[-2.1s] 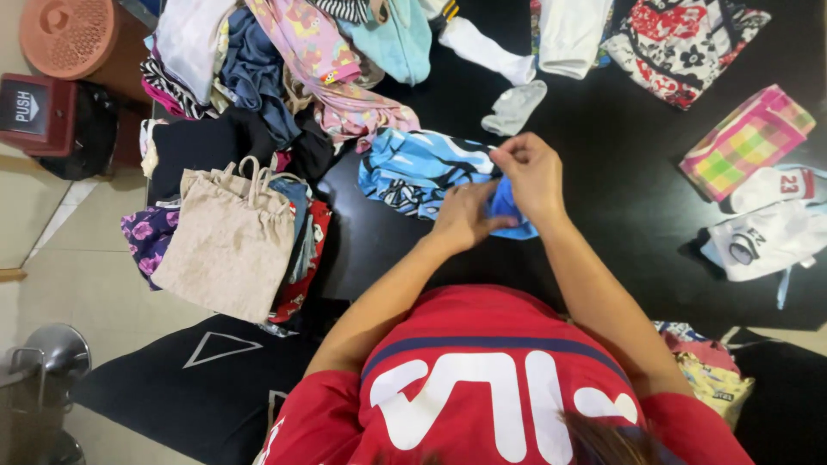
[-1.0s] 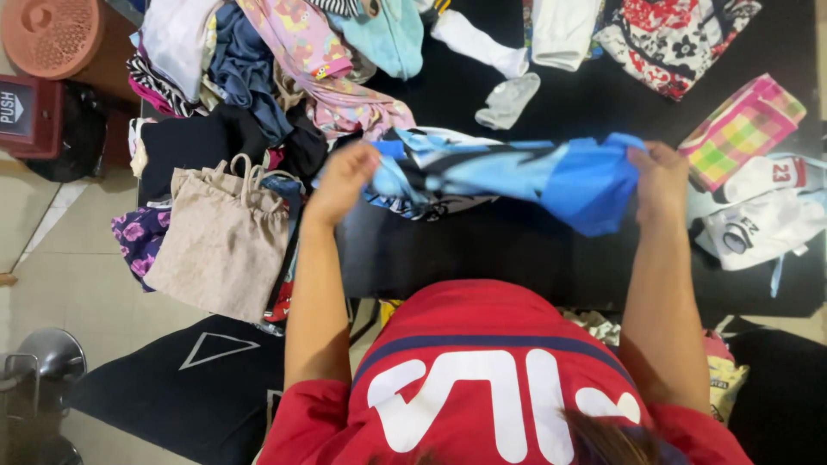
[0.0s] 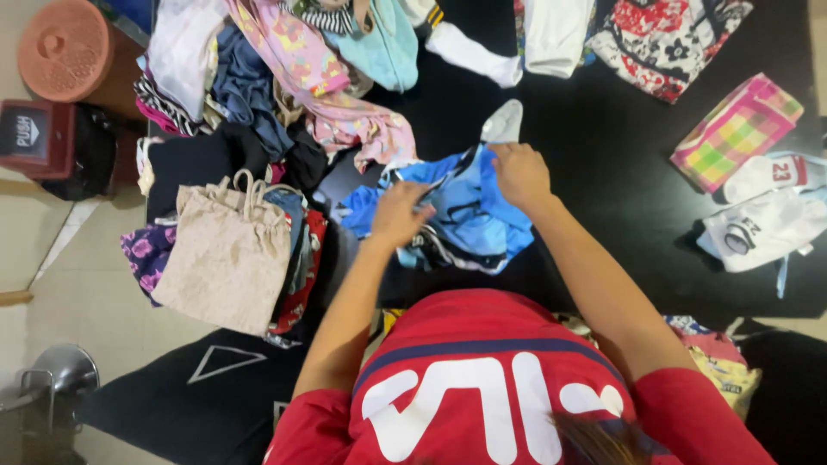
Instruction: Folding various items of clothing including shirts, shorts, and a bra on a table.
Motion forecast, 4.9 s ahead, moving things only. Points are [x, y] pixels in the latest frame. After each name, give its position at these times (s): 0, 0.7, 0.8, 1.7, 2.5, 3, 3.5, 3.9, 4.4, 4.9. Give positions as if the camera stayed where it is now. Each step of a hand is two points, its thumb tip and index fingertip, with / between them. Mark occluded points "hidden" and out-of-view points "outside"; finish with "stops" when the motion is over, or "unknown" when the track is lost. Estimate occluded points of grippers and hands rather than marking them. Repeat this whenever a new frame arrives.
blue and white graphic jersey: [450, 211] [446, 213] [446, 216] [465, 195] [468, 207] [479, 187] [486, 182] [477, 188] [550, 176] [492, 87]
small gray sock: [503, 123] [464, 55] [448, 52] [465, 88] stops
left hand: [430, 204]/[424, 188] [446, 250]/[454, 214] [447, 240]/[454, 210] [425, 196]/[416, 182] [459, 200]/[457, 176] [338, 200]/[339, 183] [369, 187]/[377, 171] [476, 209]/[467, 160] [344, 158]/[350, 142] [221, 67]/[216, 36]
right hand: [492, 162]/[491, 148] [456, 105]/[463, 78] [447, 114]/[452, 79] [504, 188]/[507, 167] [484, 187]/[478, 174] [635, 145]/[634, 138] [667, 161]/[666, 145] [488, 178]/[497, 178] [760, 128]/[782, 87] [769, 95]/[783, 54]

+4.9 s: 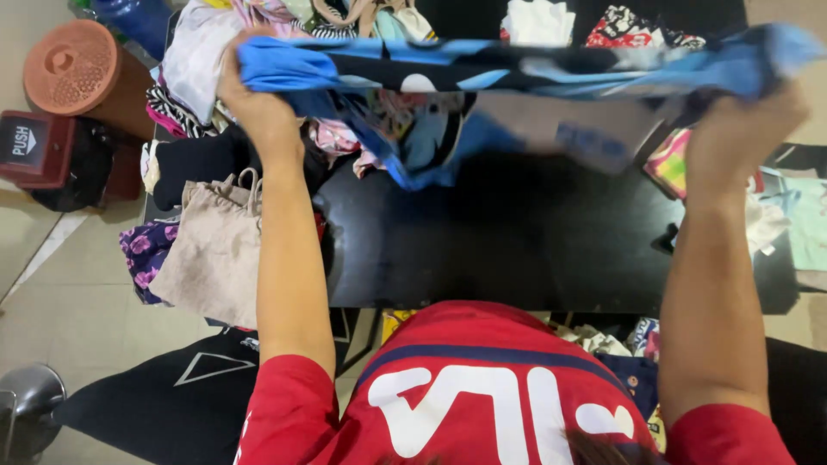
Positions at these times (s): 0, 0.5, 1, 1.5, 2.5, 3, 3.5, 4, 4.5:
blue and white graphic jersey: [498, 84] [482, 185] [486, 214] [489, 216] [497, 226] [486, 194] [476, 207] [476, 222] [468, 199]
left hand: [261, 56]/[260, 29] [366, 264]/[377, 259] [424, 246]/[418, 220] [410, 244]/[392, 213] [404, 125]/[399, 126] [325, 87]/[326, 94] [321, 108]/[322, 116] [307, 132]/[310, 140] [366, 190]/[348, 165]
right hand: [727, 99]/[735, 66] [635, 242]/[640, 233] [563, 235]/[566, 232] [567, 224]/[591, 203] [597, 159]/[601, 155] [613, 110]/[614, 112] [606, 153]/[609, 145] [633, 165]/[635, 153] [580, 188]/[590, 159]

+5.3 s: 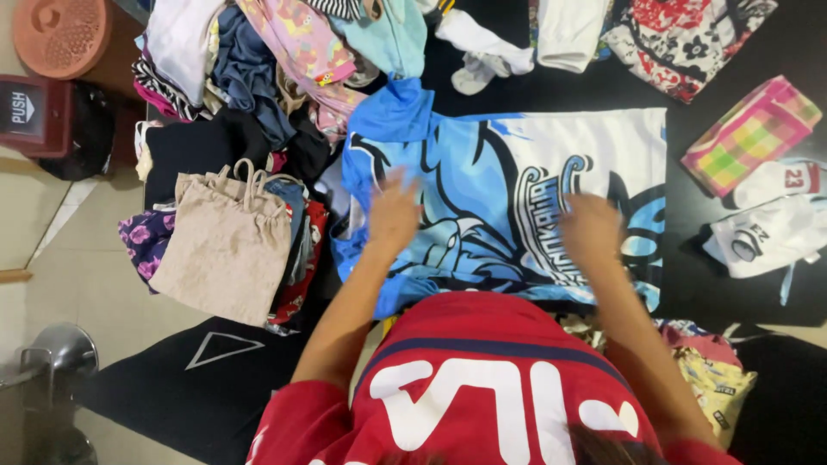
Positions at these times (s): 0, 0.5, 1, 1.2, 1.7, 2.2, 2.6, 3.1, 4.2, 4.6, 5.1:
blue and white graphic jersey: [498, 207] [501, 209] [493, 215] [500, 223] [496, 230] [500, 216] [510, 204] [504, 182] [503, 183] [502, 188] [509, 185]
left hand: [421, 208]/[416, 179] [365, 171]/[339, 148] [344, 143]/[340, 150] [335, 145]/[327, 156] [342, 150]/[337, 172] [336, 137]/[339, 139] [320, 110]/[315, 94] [311, 104]/[309, 95] [339, 240]/[342, 240] [396, 231]/[392, 226] [412, 214]/[395, 186]
right hand: [565, 214]/[567, 200] [629, 176]/[650, 153] [642, 159]/[659, 158] [668, 160]/[692, 154] [668, 212]/[692, 225] [700, 183]/[702, 178] [734, 140]/[735, 124] [752, 104]/[759, 99] [663, 232]/[680, 228] [628, 224]/[650, 205] [596, 225]/[626, 202]

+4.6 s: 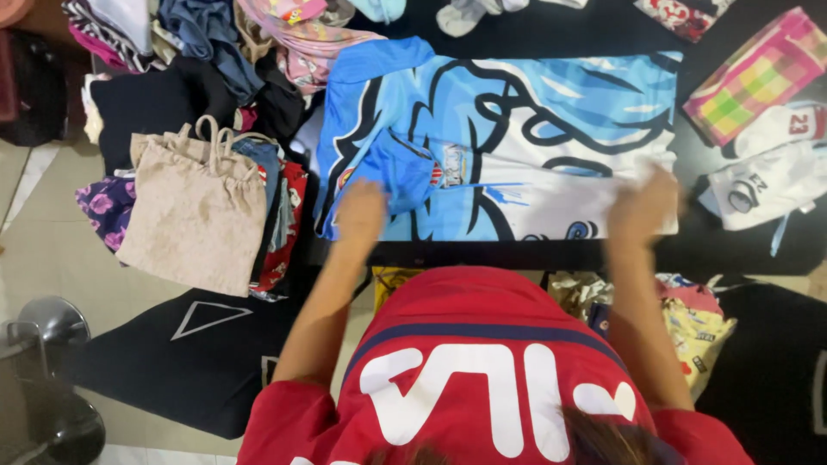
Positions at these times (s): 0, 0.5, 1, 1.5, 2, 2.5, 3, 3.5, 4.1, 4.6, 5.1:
blue and white graphic jersey: [494, 149] [501, 145] [502, 152] [509, 159] [506, 159] [503, 159] [504, 162] [519, 171] [509, 187] [506, 188] [500, 182]
left hand: [381, 199]/[376, 193] [397, 179]/[378, 149] [383, 145]/[370, 134] [369, 130]/[367, 133] [368, 191]/[353, 189] [373, 135]/[360, 123] [445, 93]/[448, 63] [391, 122]/[377, 106] [358, 197]/[357, 180] [387, 211]/[375, 198] [388, 222]/[392, 218]
right hand: [625, 186]/[650, 165] [592, 188]/[625, 161] [428, 181]/[421, 156] [427, 168]/[438, 158] [418, 248]/[394, 226] [526, 141]/[518, 129] [603, 84]/[601, 80] [676, 132]/[671, 126] [671, 204]/[667, 197] [521, 196]/[525, 171] [411, 207]/[398, 202]

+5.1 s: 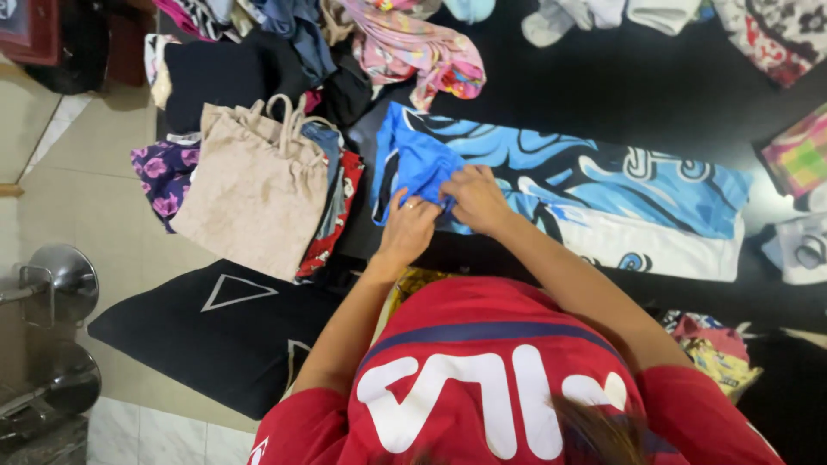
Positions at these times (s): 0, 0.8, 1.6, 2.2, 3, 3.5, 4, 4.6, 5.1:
blue and white graphic jersey: [553, 191] [560, 196] [572, 195] [576, 197] [584, 203] [561, 193] [523, 180] [517, 176] [511, 178]
left hand: [431, 217]/[437, 214] [405, 218]/[420, 218] [416, 207]/[409, 202] [449, 190]/[439, 156] [581, 227]/[601, 197] [584, 230]/[602, 198] [541, 174]/[543, 153] [555, 198]/[578, 162] [549, 180]/[564, 154]
right hand: [456, 205]/[444, 198] [461, 216]/[442, 209] [476, 203]/[475, 194] [488, 196]/[493, 160] [617, 224]/[639, 198] [699, 216]/[731, 219] [592, 185]/[612, 162] [583, 187]/[596, 157] [597, 184]/[617, 158]

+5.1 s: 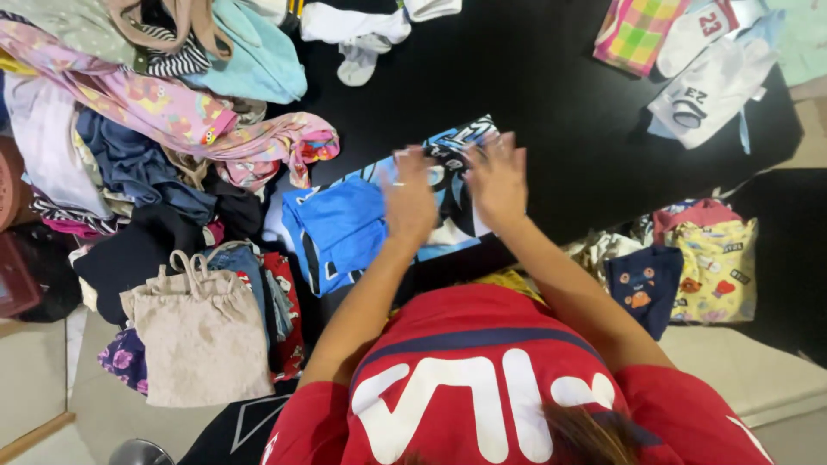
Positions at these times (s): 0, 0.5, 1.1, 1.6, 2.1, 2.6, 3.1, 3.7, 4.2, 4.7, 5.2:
blue and white graphic jersey: [394, 207] [391, 214] [322, 246] [321, 249] [335, 244] [226, 263] [163, 320] [185, 347] [176, 324] [176, 324] [161, 337]
pink cartoon-print garment: [213, 129] [213, 129] [213, 129] [213, 129] [213, 129] [213, 129] [213, 129] [213, 129] [213, 129] [182, 105] [163, 139]
left hand: [428, 191]/[427, 162] [433, 206]/[412, 170] [271, 249]/[282, 226] [332, 272]/[326, 265] [338, 255]/[342, 248] [220, 271]/[255, 247] [169, 357]/[181, 328] [232, 348]/[189, 341] [236, 322]/[190, 316] [232, 310]/[221, 300] [253, 252]/[207, 231]
right hand: [469, 173]/[471, 143] [478, 177]/[493, 156] [296, 248]/[302, 221] [361, 245]/[353, 212] [363, 233]/[375, 218] [238, 313]/[225, 294] [202, 375]/[167, 365] [225, 333]/[189, 318] [212, 313]/[178, 294] [278, 140]/[254, 100] [299, 217]/[291, 208]

